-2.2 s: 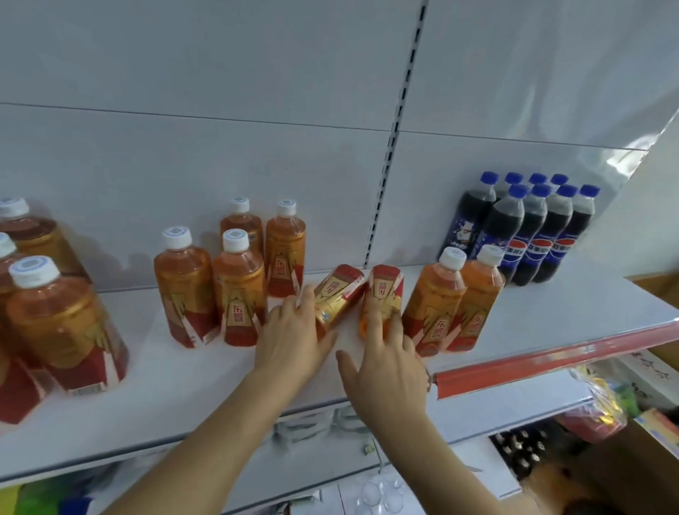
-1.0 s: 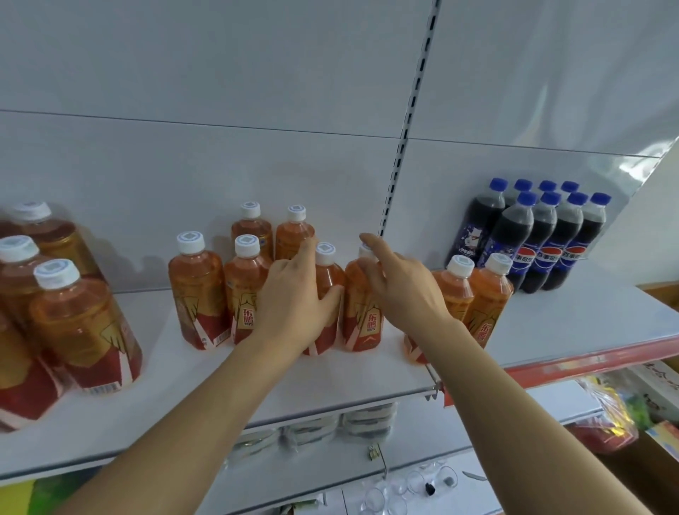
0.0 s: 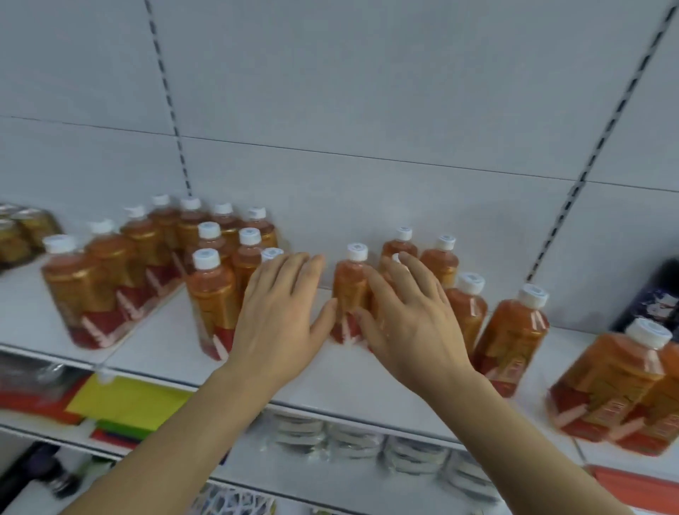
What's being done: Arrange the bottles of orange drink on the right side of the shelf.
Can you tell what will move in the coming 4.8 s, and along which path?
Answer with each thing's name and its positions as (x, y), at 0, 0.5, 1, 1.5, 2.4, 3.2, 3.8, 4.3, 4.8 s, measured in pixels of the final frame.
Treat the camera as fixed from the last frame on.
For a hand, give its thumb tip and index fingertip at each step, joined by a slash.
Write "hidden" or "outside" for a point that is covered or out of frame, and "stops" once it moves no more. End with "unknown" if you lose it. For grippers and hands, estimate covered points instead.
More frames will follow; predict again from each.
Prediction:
orange drink bottle: (267, 297) (267, 297) (267, 297) (267, 297) (267, 297) (260, 298) (168, 288) (174, 283) (168, 271)
orange drink bottle: (215, 306) (215, 306) (215, 306) (215, 306) (215, 306) (205, 308) (131, 276) (120, 272) (123, 259)
orange drink bottle: (210, 246) (210, 246) (203, 271) (169, 258) (157, 254) (162, 229) stops
orange drink bottle: (248, 261) (248, 261) (250, 262) (219, 263) (195, 261) (204, 238) stops
left hand: (329, 298)/(315, 261) (163, 279)/(159, 242) (212, 239)/(225, 230) (175, 225)/(191, 222) (174, 225)/(196, 215) (211, 274)/(238, 256) (149, 244)/(143, 242) (150, 244)/(138, 238) (215, 232)/(240, 202)
right hand: (368, 307)/(377, 274) (228, 282)/(245, 248) (248, 246)/(247, 228) (226, 232)/(223, 219) (199, 232)/(204, 213) (255, 268)/(278, 256) (173, 260)/(192, 254) (179, 252)/(197, 236) (243, 261)/(275, 231)

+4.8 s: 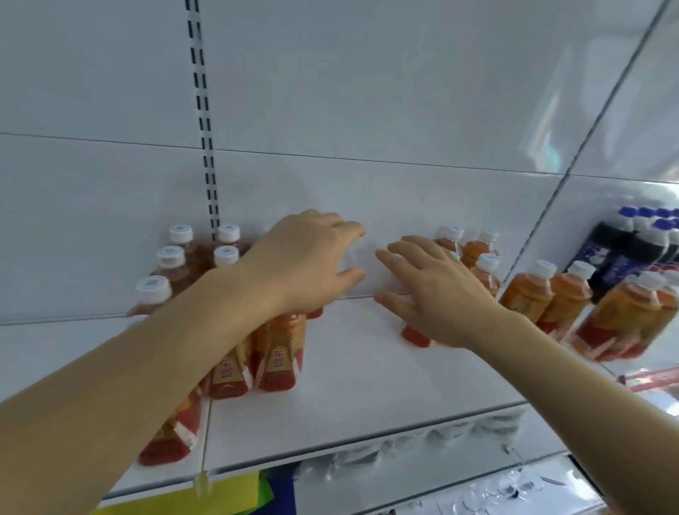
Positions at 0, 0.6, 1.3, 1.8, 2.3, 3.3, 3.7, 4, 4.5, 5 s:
orange drink bottle: (421, 324) (445, 305) (387, 364) (252, 402) (230, 395) (248, 393) stops
orange drink bottle: (481, 285) (490, 303) (446, 356) (313, 390) (289, 387) (296, 376) stops
orange drink bottle: (446, 246) (446, 246) (446, 246) (446, 246) (446, 246) (446, 246) (446, 246) (446, 246) (443, 272) (441, 277)
orange drink bottle: (478, 251) (478, 251) (478, 251) (478, 251) (478, 251) (478, 251) (478, 251) (478, 251) (474, 270) (469, 275)
left hand: (366, 269)/(364, 228) (447, 264)/(453, 254) (384, 315)/(387, 291) (258, 339)/(263, 325) (240, 338)/(238, 321) (376, 307)/(369, 260) (462, 271)/(452, 238) (458, 246)/(456, 219) (452, 236)/(447, 230) (449, 245)/(447, 236)
right hand: (380, 292)/(381, 252) (489, 277)/(479, 252) (425, 310)/(413, 284) (310, 333)/(300, 303) (296, 339)/(291, 310) (396, 323)/(402, 270) (498, 266)/(491, 234) (491, 245)/(481, 221) (479, 244)/(465, 232) (470, 253)/(455, 237)

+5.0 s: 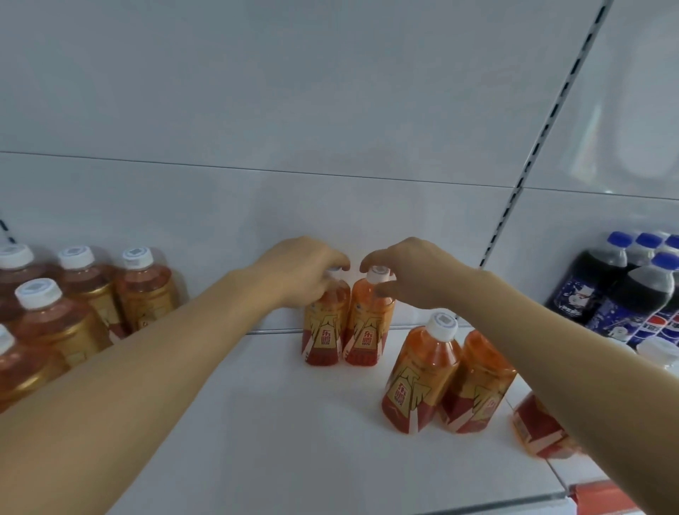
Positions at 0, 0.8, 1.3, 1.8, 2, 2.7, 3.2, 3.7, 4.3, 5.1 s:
orange drink bottle: (420, 375) (420, 375) (420, 375) (420, 375) (420, 375) (420, 375) (427, 392) (391, 392) (125, 500) outside
orange drink bottle: (477, 382) (477, 382) (477, 382) (477, 382) (477, 382) (477, 382) (482, 385) (462, 411) (248, 469) (208, 381)
orange drink bottle: (325, 321) (146, 370) (118, 352) (119, 314) (121, 312) (129, 321) (134, 328) stops
orange drink bottle: (368, 320) (210, 367) (168, 392) (93, 407) (91, 405) (99, 409) stops
left hand: (339, 279)/(347, 265) (141, 309)/(161, 302) (121, 294)/(120, 294) (129, 292)/(157, 290) (135, 290)/(165, 280) (274, 285)/(282, 248) (451, 340)/(458, 308) (384, 334)/(387, 312) (140, 417)/(166, 377) (71, 449)/(110, 365)
right hand: (370, 291)/(358, 267) (205, 321)/(197, 293) (170, 342)/(172, 309) (103, 351)/(105, 324) (99, 349)/(99, 318) (308, 343)/(321, 301) (492, 346)/(475, 308) (457, 358)/(442, 327) (238, 402)/(239, 358) (205, 324)/(211, 299)

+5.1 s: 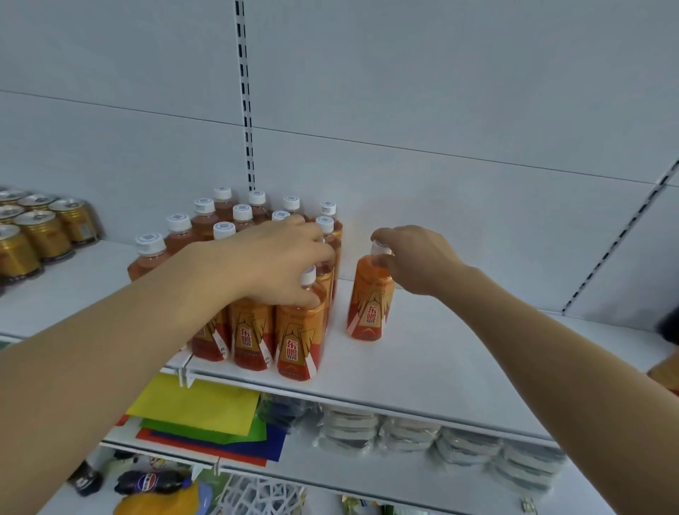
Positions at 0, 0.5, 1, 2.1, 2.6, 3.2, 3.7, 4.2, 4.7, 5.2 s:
orange drink bottle: (371, 295) (360, 259) (361, 238) stops
orange drink bottle: outside outside outside outside outside (458, 335) (378, 325) (363, 307) (361, 301) (358, 293)
orange drink bottle: outside outside outside outside outside (522, 335) (403, 293) (367, 275) (365, 253) (365, 253)
right hand: (375, 256)/(376, 242) (360, 224)/(361, 214) (354, 225)/(358, 206) outside outside (514, 292)/(510, 269) (399, 255)/(399, 238) (353, 237)/(353, 225) (381, 238)/(377, 216) (352, 324)/(374, 259)

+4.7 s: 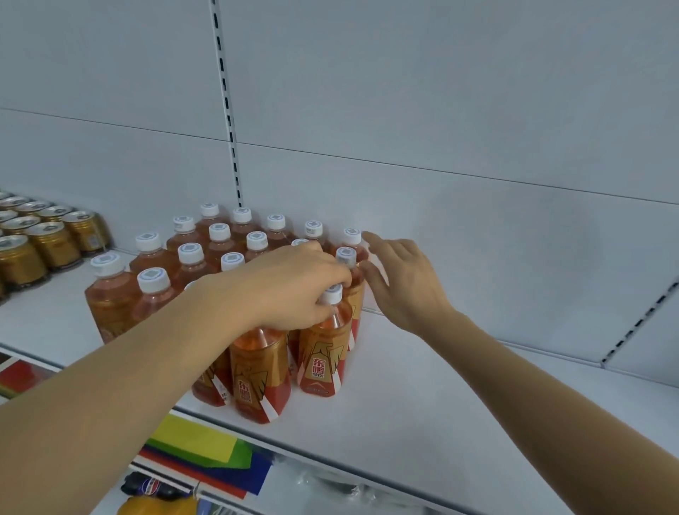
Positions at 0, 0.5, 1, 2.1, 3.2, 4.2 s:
orange drink bottle: (324, 343) (323, 334) (321, 320) stops
left hand: (337, 304)/(345, 289) (334, 299)/(331, 288) (359, 278)/(363, 250) (353, 267)/(360, 245) (281, 261)/(297, 257) (213, 353)/(238, 273)
right hand: (365, 267)/(365, 240) (326, 363)/(360, 289) (340, 359)/(357, 316) (348, 319)/(357, 285) (337, 296)/(357, 254) (247, 371)/(264, 276)

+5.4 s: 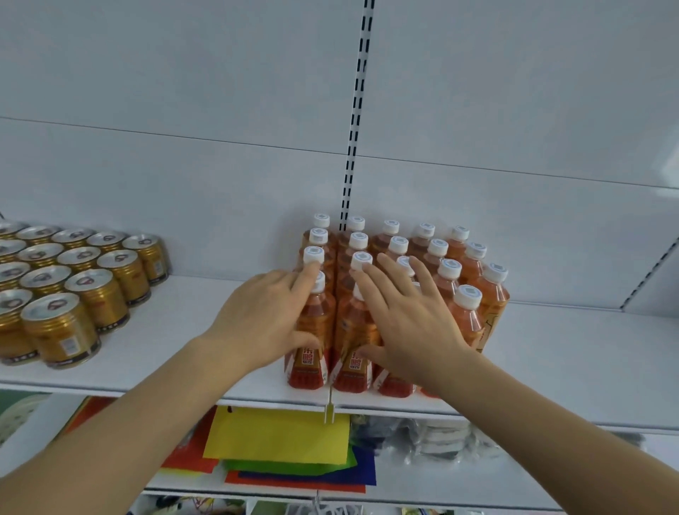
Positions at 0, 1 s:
left hand: (324, 345)/(317, 260) (288, 272)/(289, 259)
right hand: (358, 354)/(363, 275) (279, 291)/(304, 232)

